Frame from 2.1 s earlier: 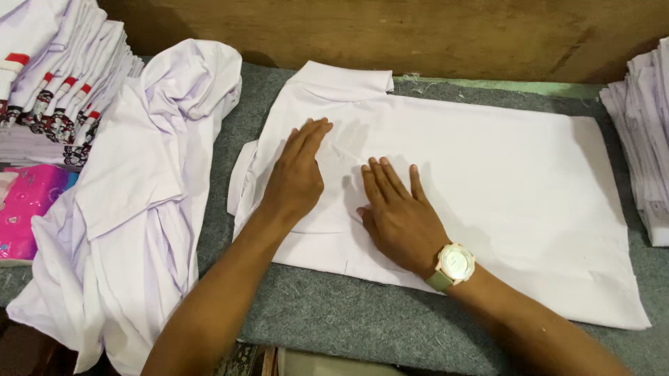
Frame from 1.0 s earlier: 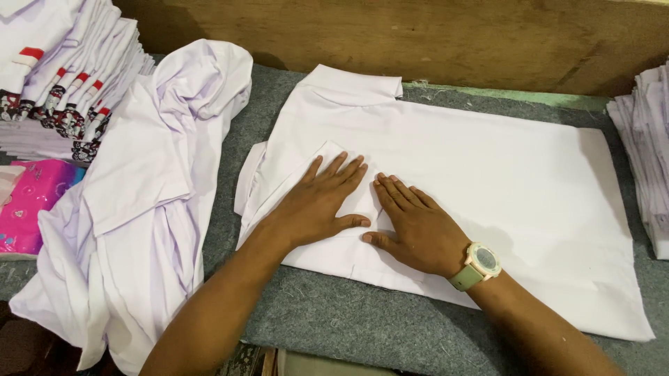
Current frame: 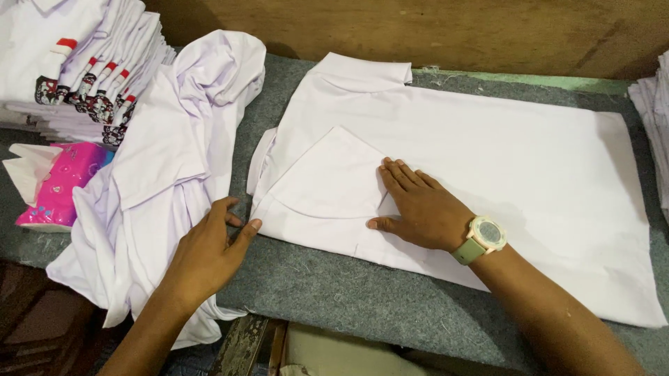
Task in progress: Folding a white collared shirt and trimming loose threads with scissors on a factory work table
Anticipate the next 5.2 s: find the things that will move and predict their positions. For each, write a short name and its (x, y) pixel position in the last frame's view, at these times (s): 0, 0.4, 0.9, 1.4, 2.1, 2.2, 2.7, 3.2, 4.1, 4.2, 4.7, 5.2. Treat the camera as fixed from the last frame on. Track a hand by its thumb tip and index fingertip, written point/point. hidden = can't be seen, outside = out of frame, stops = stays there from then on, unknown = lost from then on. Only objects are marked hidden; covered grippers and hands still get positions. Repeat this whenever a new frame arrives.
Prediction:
white collared shirt: (452, 190) (455, 194) (449, 181) (449, 181) (449, 181) (449, 181) (442, 182) (437, 181) (444, 182) stops
left hand: (255, 223)/(235, 201) (257, 221)/(244, 198) (251, 221)/(224, 188) (391, 164)/(379, 131) (377, 156)/(361, 119) (376, 155)/(361, 118) (405, 218)/(394, 214) (404, 224)/(393, 219) (404, 214)/(409, 174) (406, 213)/(401, 162) (380, 170)/(375, 129) (357, 162)/(346, 134)
right hand: (368, 221)/(381, 172) (328, 199)/(331, 160) (324, 190)/(326, 157) (381, 268)/(367, 235) (562, 265)/(555, 213) (587, 267)/(578, 221) (614, 281)/(621, 269) (627, 268)/(633, 258) (596, 292)/(621, 248) (593, 289)/(621, 245) (531, 241)/(539, 197) (361, 205)/(370, 167)

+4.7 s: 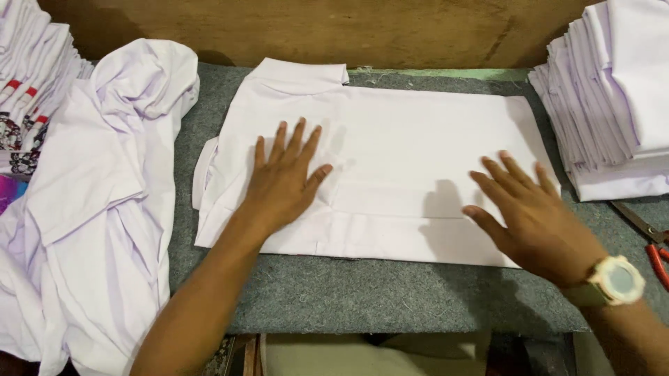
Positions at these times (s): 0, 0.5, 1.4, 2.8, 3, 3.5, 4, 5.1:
white collared shirt: (382, 174) (382, 174) (382, 174) (382, 174) (397, 172) (393, 176) (394, 175) (379, 162)
left hand: (327, 166)/(318, 128) (305, 162)/(291, 135) (265, 138)/(264, 106) (296, 253)/(293, 240) (216, 218)/(199, 219) (201, 233)/(203, 246) (199, 233)/(204, 244) (200, 228)/(201, 247)
right hand: (467, 212)/(468, 173) (314, 202)/(319, 165) (319, 201)/(322, 164) (321, 200)/(324, 159) (320, 200)/(323, 166) (326, 194)/(323, 169) (320, 217)/(319, 213) (218, 128)/(222, 131)

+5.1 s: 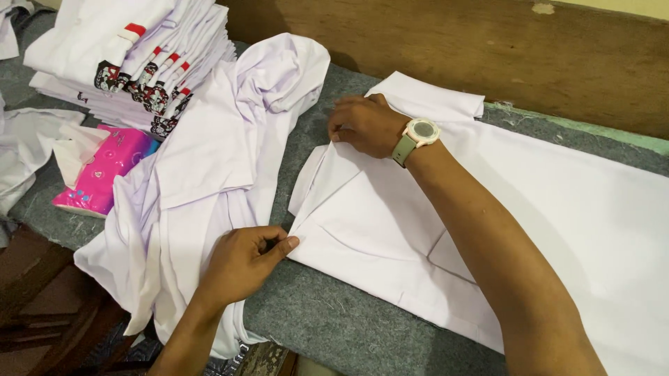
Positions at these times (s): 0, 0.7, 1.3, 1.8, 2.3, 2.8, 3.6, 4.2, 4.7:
left hand: (293, 238)/(288, 257) (304, 207)/(297, 214) (299, 196)/(291, 216) (300, 196)/(291, 218) (309, 189)/(297, 177) (323, 198)/(312, 204) (298, 220)/(300, 215) (293, 213)/(293, 216) (309, 195)/(303, 201)
right hand: (333, 138)/(335, 142) (328, 148)/(331, 148) (326, 141)/(333, 144) (330, 138)/(333, 137) (332, 136)/(328, 140) (341, 150)/(329, 154) (349, 152)/(331, 153) (357, 143)/(342, 145) (338, 141)/(340, 142)

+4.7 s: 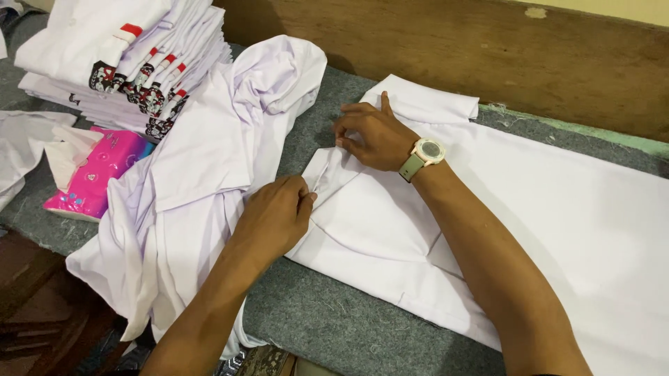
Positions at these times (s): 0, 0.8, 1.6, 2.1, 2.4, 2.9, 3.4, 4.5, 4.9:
white collared shirt: (497, 230) (497, 228) (497, 227) (496, 228) (496, 229) (496, 229) (498, 228) (502, 239) (508, 243)
left hand: (310, 196)/(303, 202) (313, 198)/(304, 203) (306, 210)/(301, 212) (300, 205)/(302, 215) (297, 206)/(297, 227) (299, 218)/(298, 219) (303, 228)/(288, 213) (399, 167)/(399, 140) (385, 171)/(396, 150)
right hand: (338, 142)/(340, 143) (333, 154)/(334, 152) (337, 154)/(333, 152) (330, 149)/(333, 150) (329, 144)/(332, 145) (329, 143)/(335, 143) (327, 137)/(339, 134) (512, 243)/(508, 222) (444, 218)/(454, 206)

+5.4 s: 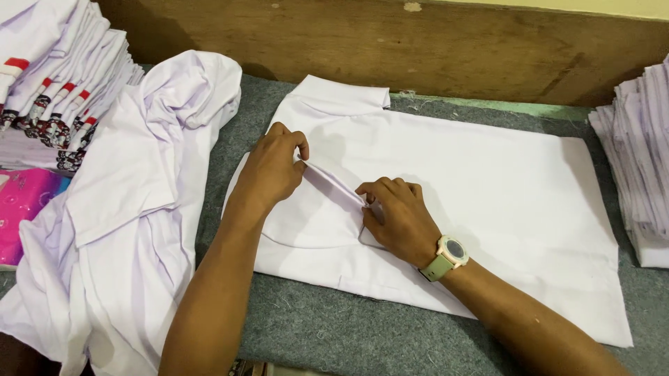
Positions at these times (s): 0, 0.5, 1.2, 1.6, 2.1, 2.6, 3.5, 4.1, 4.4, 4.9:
left hand: (297, 166)/(300, 163) (289, 169)/(295, 172) (300, 169)/(296, 156) (299, 172)/(294, 149) (336, 207)/(324, 172) (327, 198)/(331, 187) (300, 181)/(315, 160) (305, 189)/(315, 171) (302, 195)/(315, 170) (301, 182)/(311, 175)
right hand: (371, 214)/(360, 195) (367, 215)/(357, 204) (370, 220)/(360, 215) (369, 221)/(360, 220) (356, 235)/(349, 224) (360, 211)/(367, 210) (363, 219)/(364, 198) (372, 220)/(363, 208) (369, 217)/(359, 204) (369, 212)/(362, 199)

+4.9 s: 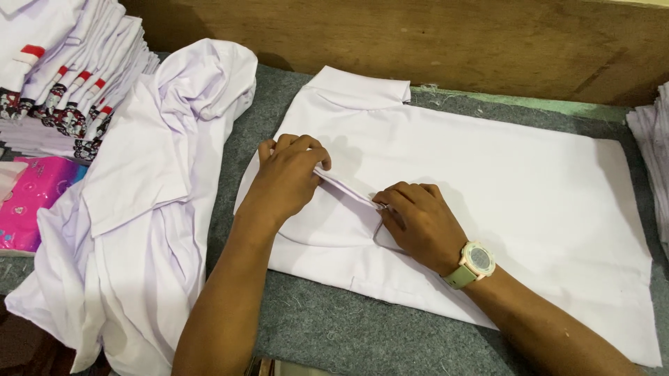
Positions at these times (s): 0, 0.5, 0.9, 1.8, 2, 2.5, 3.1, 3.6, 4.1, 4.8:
left hand: (314, 179)/(325, 173) (297, 168)/(309, 172) (309, 170)/(327, 161) (363, 212)/(336, 162) (359, 216)/(333, 159) (377, 189)/(361, 154) (398, 218)/(370, 156) (414, 212)/(400, 163) (406, 214)/(391, 174) (414, 230)/(419, 187)
right hand: (384, 212)/(377, 198) (385, 215)/(375, 211) (386, 219)/(377, 218) (376, 243)/(365, 231) (374, 247)/(369, 233) (365, 252)/(360, 227) (406, 204)/(403, 197) (402, 286)/(410, 229) (554, 300)/(590, 253) (589, 306)/(628, 263)

